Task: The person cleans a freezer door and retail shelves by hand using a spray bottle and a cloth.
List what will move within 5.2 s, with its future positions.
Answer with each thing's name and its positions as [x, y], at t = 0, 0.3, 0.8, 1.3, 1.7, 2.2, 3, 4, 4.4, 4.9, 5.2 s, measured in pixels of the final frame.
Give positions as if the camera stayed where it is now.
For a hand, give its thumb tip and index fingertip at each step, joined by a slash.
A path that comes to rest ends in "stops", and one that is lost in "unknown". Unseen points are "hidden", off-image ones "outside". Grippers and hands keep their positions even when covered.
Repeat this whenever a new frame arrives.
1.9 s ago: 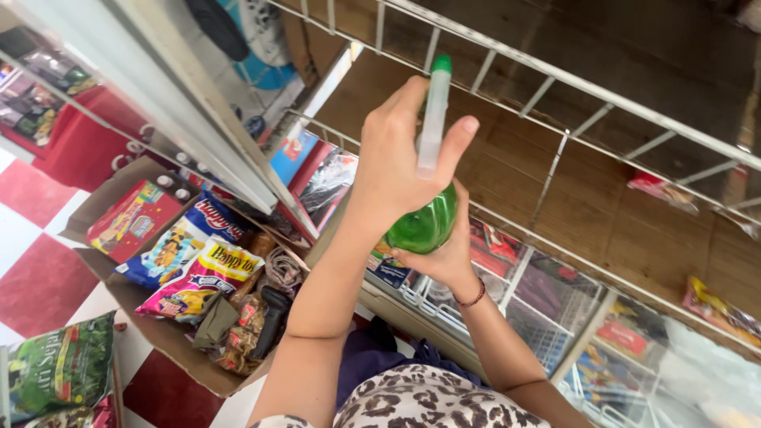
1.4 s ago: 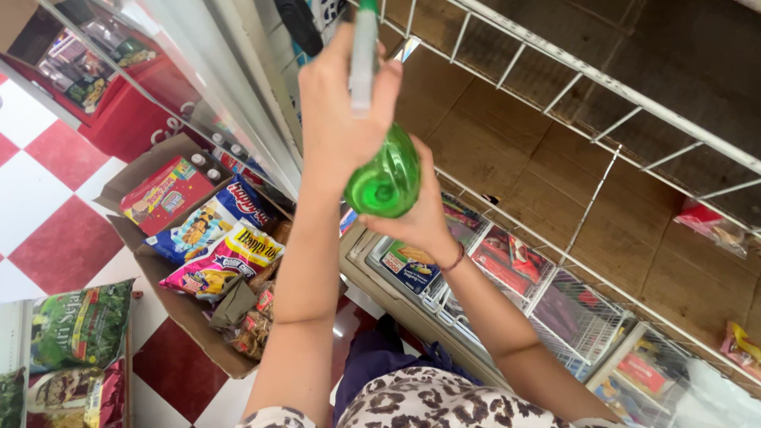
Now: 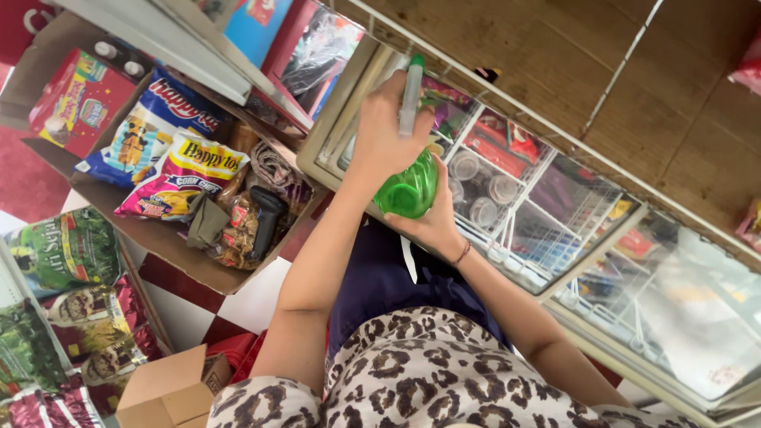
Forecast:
green spray bottle: [408, 181] [431, 200] [485, 239] [566, 284] [613, 321] [646, 350] [681, 339] [350, 218] [267, 178] [267, 172] [266, 168]
left hand: [426, 107]/[415, 96] [481, 141]/[472, 120] [583, 207]/[573, 185] [712, 278]/[695, 256] outside outside outside [334, 267]/[292, 242] [226, 223]/[191, 206] [222, 231]/[189, 214] [206, 232]/[195, 223]
right hand: [387, 216]/[429, 152] [413, 233]/[458, 174] [485, 276]/[530, 224] [584, 324]/[629, 279] [636, 354]/[679, 319] [674, 368]/[720, 351] [652, 342]/[695, 339] [334, 262]/[334, 219] [234, 222]/[213, 199] [251, 190]/[217, 184] [250, 190]/[216, 180]

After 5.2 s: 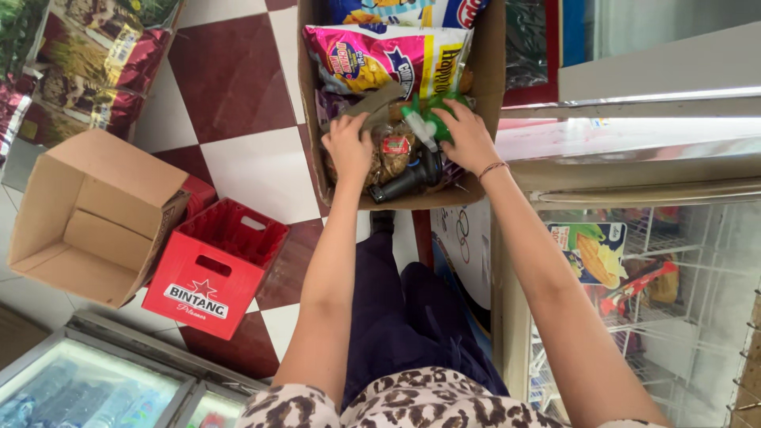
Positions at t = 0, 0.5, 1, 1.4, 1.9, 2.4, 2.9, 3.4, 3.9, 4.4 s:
green spray bottle: [436, 119] [427, 107] stops
olive green cloth: [373, 107] [464, 169] [579, 291] [613, 355] [608, 379] [622, 331] [696, 264] outside outside outside
left hand: [366, 132]/[367, 115] [434, 178]/[453, 158] [564, 283]/[566, 281] [619, 356]/[641, 317] [658, 412]/[692, 409] [718, 400]/[754, 401] [735, 294]/outside outside [754, 220]/outside [745, 274]/outside
right hand: [445, 146]/[435, 109] [499, 177]/[483, 156] [661, 321]/[636, 304] [691, 383]/[687, 365] [649, 392]/[616, 351] [659, 329]/[626, 293] outside outside outside outside

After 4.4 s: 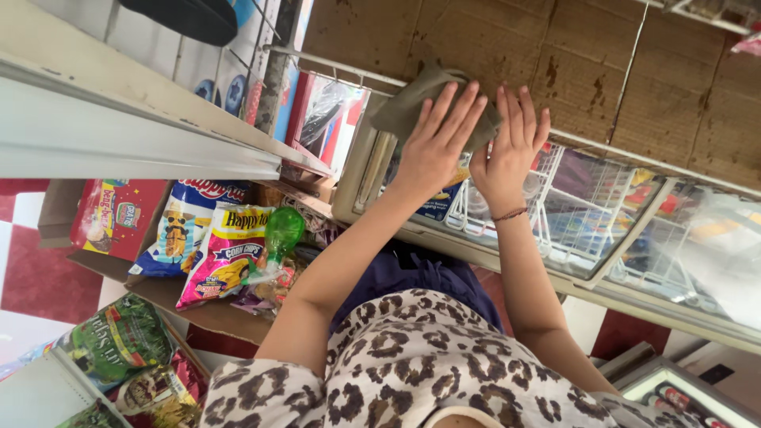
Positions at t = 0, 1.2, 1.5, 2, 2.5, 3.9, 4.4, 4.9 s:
olive green cloth: [433, 107] [528, 126] [546, 137] [695, 184] [684, 188] outside outside outside
left hand: [446, 137]/[474, 98] [520, 146]/[556, 128] [544, 160]/[560, 129] [690, 205]/[755, 188] [649, 198]/[716, 176] outside outside outside
right hand: [487, 135]/[502, 90] [631, 193]/[660, 160] [644, 203]/[663, 173] [739, 241]/outside [737, 254]/outside outside outside outside

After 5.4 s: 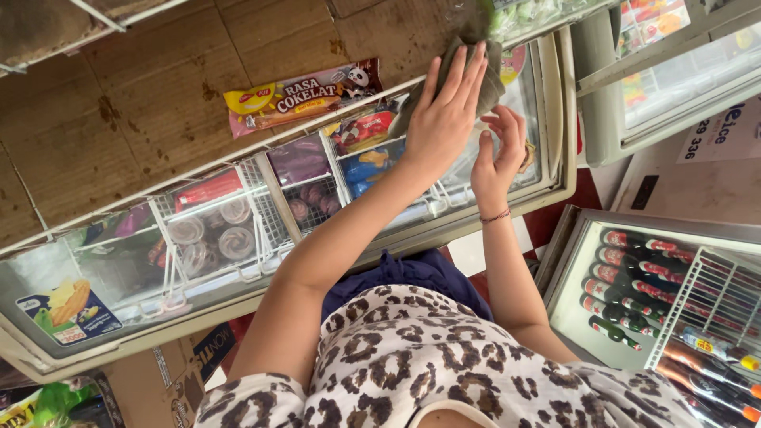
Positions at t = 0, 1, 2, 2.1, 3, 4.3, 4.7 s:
olive green cloth: [452, 86] [286, 143] [238, 180] [246, 183] [106, 236] outside outside
left hand: [465, 107]/[477, 60] [293, 162]/[270, 119] [267, 182]/[263, 158] [261, 198]/[258, 174] [130, 226]/[86, 195] outside outside
right hand: [485, 133]/[491, 108] [387, 135]/[370, 97] [347, 155]/[330, 129] [339, 158]/[321, 132] [230, 197]/[191, 166] outside outside

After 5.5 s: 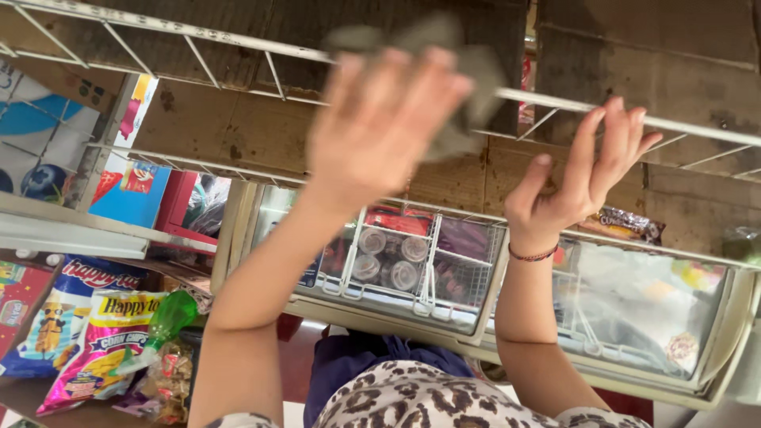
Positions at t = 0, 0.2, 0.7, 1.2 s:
olive green cloth: [422, 86] [266, 68] [460, 106] [212, 68]
left hand: [428, 110]/[455, 74] [290, 84]/[275, 31] [476, 125]/[509, 69] [217, 78]/[221, 24]
right hand: [550, 153]/[595, 104] [544, 152]/[591, 101] [539, 161]/[598, 105] [384, 152]/[410, 98]

